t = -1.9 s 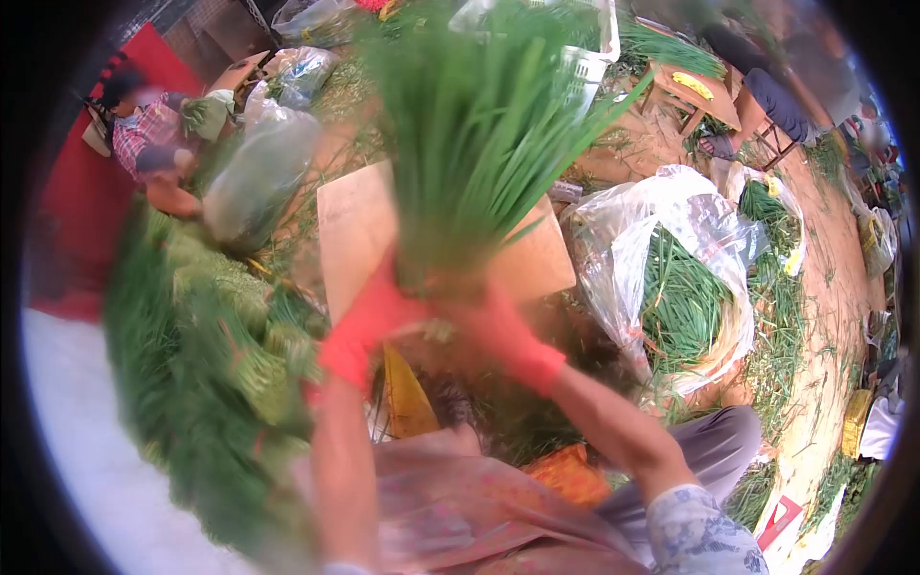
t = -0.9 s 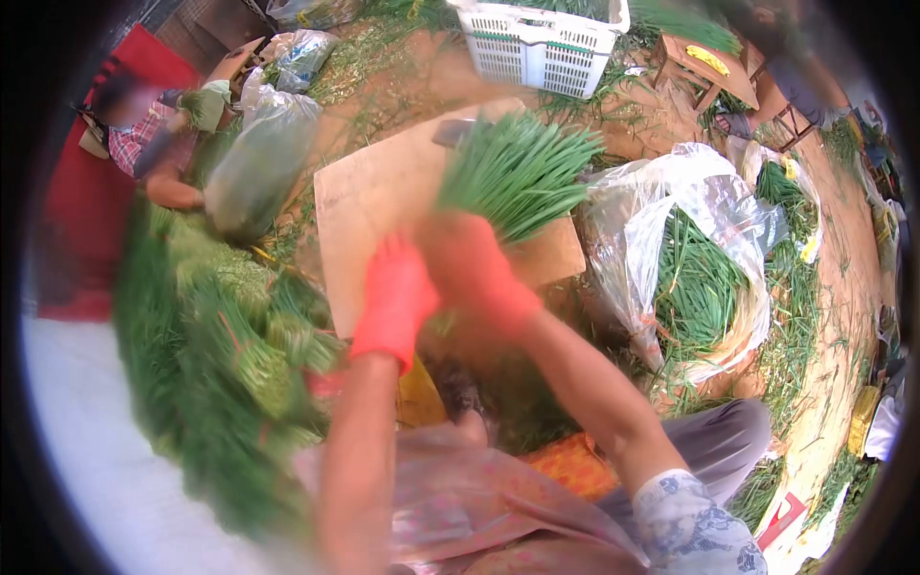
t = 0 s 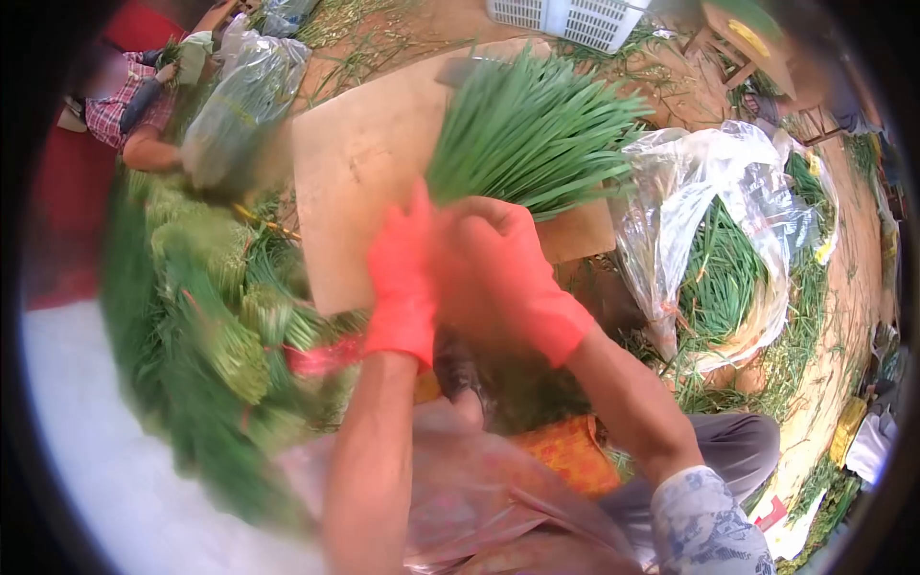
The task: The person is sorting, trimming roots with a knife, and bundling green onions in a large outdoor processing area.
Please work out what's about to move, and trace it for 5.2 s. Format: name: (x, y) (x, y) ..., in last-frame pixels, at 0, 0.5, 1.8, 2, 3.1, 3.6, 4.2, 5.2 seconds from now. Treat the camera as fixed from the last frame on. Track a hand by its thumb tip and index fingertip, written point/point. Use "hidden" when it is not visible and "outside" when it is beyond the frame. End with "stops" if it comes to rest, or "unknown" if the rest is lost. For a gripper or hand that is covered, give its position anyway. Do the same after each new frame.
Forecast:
tied bunch of green onions: (496, 165) (501, 157) (516, 145) (517, 147) (509, 144) (510, 140) (529, 133) (521, 144)
left hand: (447, 252)/(411, 182) (462, 252)/(415, 178) (474, 263)/(413, 173) (475, 246)/(405, 155) (471, 169)/(433, 129) (469, 168)/(432, 130) (455, 174)/(422, 136) (473, 177)/(428, 131)
right hand: (465, 232)/(439, 235) (561, 102)/(549, 103) (520, 180)/(530, 173) (523, 176)/(533, 170) (503, 149)/(502, 150) (498, 170)/(502, 162) (464, 158)/(464, 164) (560, 98)/(549, 99)

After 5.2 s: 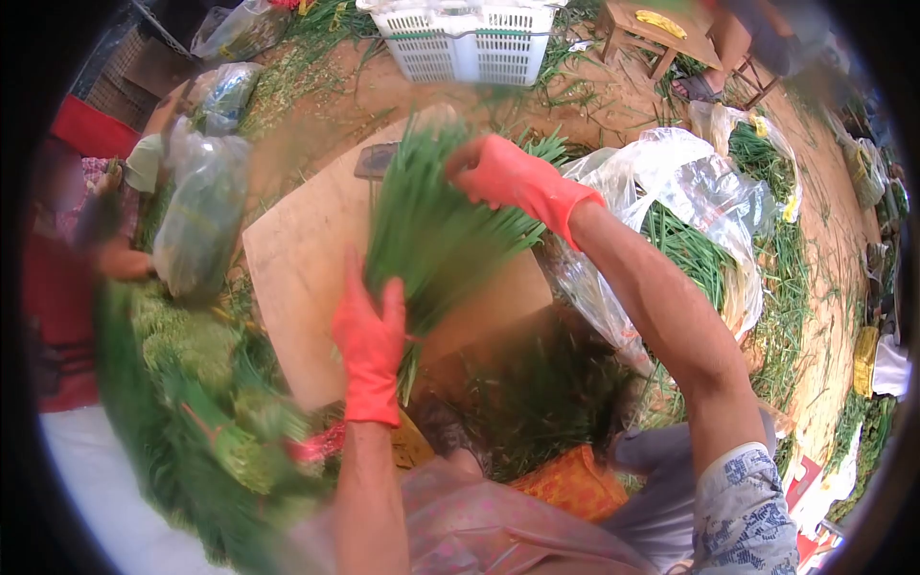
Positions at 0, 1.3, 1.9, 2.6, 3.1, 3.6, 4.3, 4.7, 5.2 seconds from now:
tied bunch of green onions: (431, 237) (438, 232) (399, 277) (426, 423) (426, 485) (421, 517) (430, 519) (433, 510) (436, 510)
left hand: (394, 282)/(347, 246) (395, 280)/(347, 244) (395, 341)/(375, 290) (412, 510)/(462, 468) (387, 538)/(441, 497) (397, 540)/(458, 498) (388, 548)/(458, 504) (397, 544)/(468, 504) (407, 546)/(479, 509)
right hand: (457, 181)/(451, 182) (515, 233)/(508, 236) (554, 449)/(544, 435) (558, 454)/(537, 430) (566, 485)/(544, 458) (460, 564)/(431, 546) (466, 524)/(453, 499) (475, 508)/(465, 490) (480, 506)/(480, 491)

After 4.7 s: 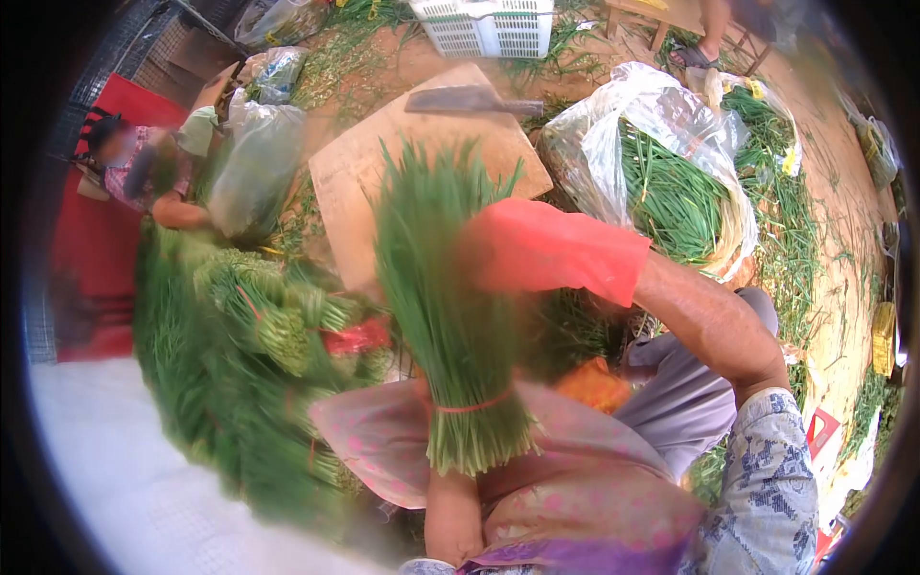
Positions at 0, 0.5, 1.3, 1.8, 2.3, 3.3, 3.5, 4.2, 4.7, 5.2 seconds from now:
tied bunch of green onions: (450, 309) (452, 309) (442, 311) (452, 312) (450, 316) (432, 304) (430, 308) (436, 313) (439, 317) (429, 314)
left hand: (414, 368)/(482, 340) (423, 365)/(491, 339) (424, 372)/(466, 346) (428, 368)/(464, 341) (429, 369)/(469, 343) (433, 363)/(468, 342) (445, 368)/(469, 352) (436, 372)/(467, 350) (438, 372)/(471, 351) (419, 362)/(453, 331)
right hand: (482, 270)/(476, 266) (488, 285)/(488, 274) (520, 301)/(526, 287) (481, 214)/(491, 228) (493, 247)/(505, 242) (484, 308)/(468, 285) (484, 333)/(472, 314) (473, 276)/(462, 261) (470, 271)/(468, 271) (502, 349)/(504, 284)

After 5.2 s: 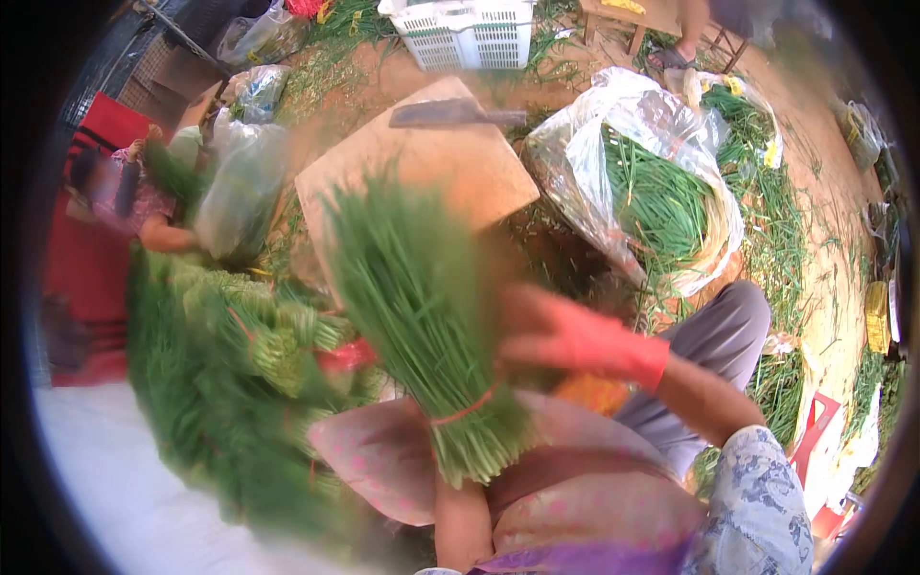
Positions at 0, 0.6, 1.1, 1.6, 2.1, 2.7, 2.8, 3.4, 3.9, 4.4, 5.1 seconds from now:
tied bunch of green onions: (424, 328) (384, 207) (405, 199) (401, 204) (395, 214) (395, 212) (394, 213) (393, 207) (391, 219) (373, 222) (369, 257)
steel cleaver: (450, 114) (450, 114) (451, 109) (494, 122) (459, 156) (446, 147) (453, 150) (451, 152) (463, 171) (437, 109) (467, 151)
left hand: (417, 376)/(448, 344) (464, 314)/(464, 300) (455, 249)/(438, 161) (458, 215)/(445, 148) (468, 197)/(440, 171) (462, 190)/(436, 171) (461, 194)/(436, 174) (460, 190)/(436, 165) (455, 197)/(431, 163) (422, 247)/(389, 175) (401, 293)/(361, 236)
right hand: (501, 357)/(498, 294) (410, 190)/(387, 162) (488, 120)/(478, 110) (523, 183)/(526, 169) (511, 233)/(517, 225) (487, 208)/(491, 200) (491, 213)/(494, 206) (478, 192)/(480, 191) (501, 217)/(500, 215) (482, 108)/(484, 110) (506, 162)/(508, 157)

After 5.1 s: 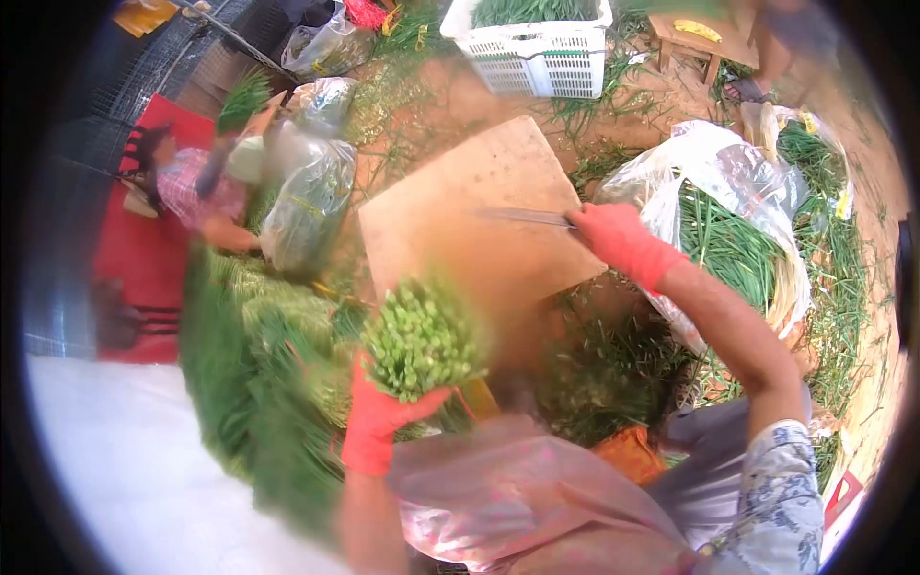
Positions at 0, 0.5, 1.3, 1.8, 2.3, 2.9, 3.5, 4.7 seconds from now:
tied bunch of green onions: (421, 349) (501, 446) (468, 496) (465, 471) (465, 490) (475, 475) (478, 497) (487, 456)
steel cleaver: (535, 217) (504, 268) (494, 255) stops
left hand: (449, 391)/(415, 322) (456, 448)/(510, 416) (364, 515)/(415, 453) (407, 517)/(448, 448) (422, 515)/(449, 449) (443, 517)/(446, 446) (469, 509)/(462, 449) (351, 474)/(407, 426)
right hand: (575, 232)/(578, 224) (527, 435)/(524, 414) (624, 488)/(619, 457) (450, 557)/(464, 540) (465, 551)/(474, 528) (500, 570)/(495, 545) (483, 560)/(476, 548) (617, 464)/(614, 424)

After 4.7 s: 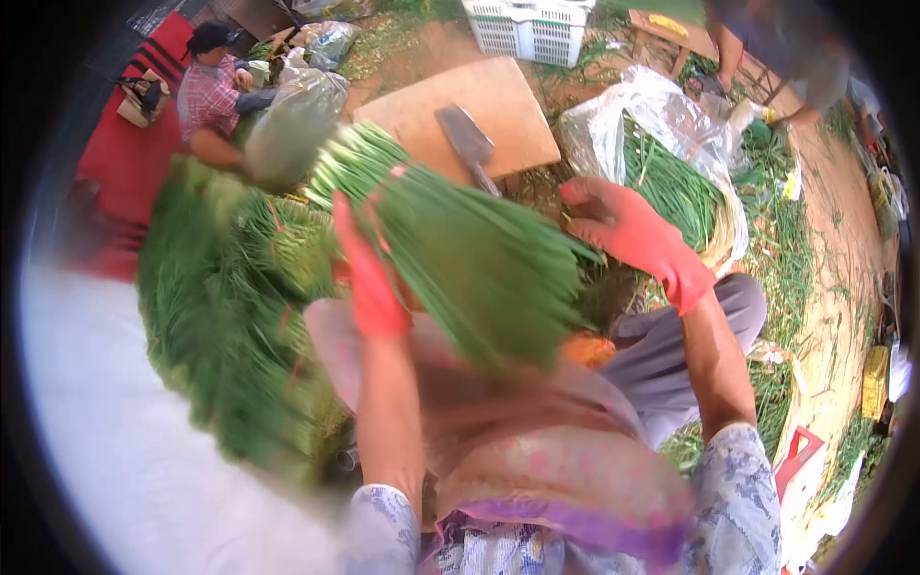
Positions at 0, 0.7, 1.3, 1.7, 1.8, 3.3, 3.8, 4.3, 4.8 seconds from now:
tied bunch of green onions: (453, 244) (378, 268) (553, 263) (561, 108) (457, 269) (236, 432) (245, 438) stops
left hand: (338, 198)/(399, 168) (270, 261)/(300, 217) (523, 355)/(529, 162) (333, 366)/(366, 327) (343, 413)/(407, 391) (224, 462)/(235, 436) (257, 289)/(274, 283) (256, 284)/(269, 285) (261, 277)/(267, 296)
right hand: (572, 218)/(566, 192) (610, 248)/(599, 222) (591, 264)/(574, 227) (570, 194)/(589, 110) (444, 336)/(354, 265) (384, 393)/(357, 375) (399, 373)/(380, 358) (280, 273)/(263, 241) (295, 258)/(280, 215)

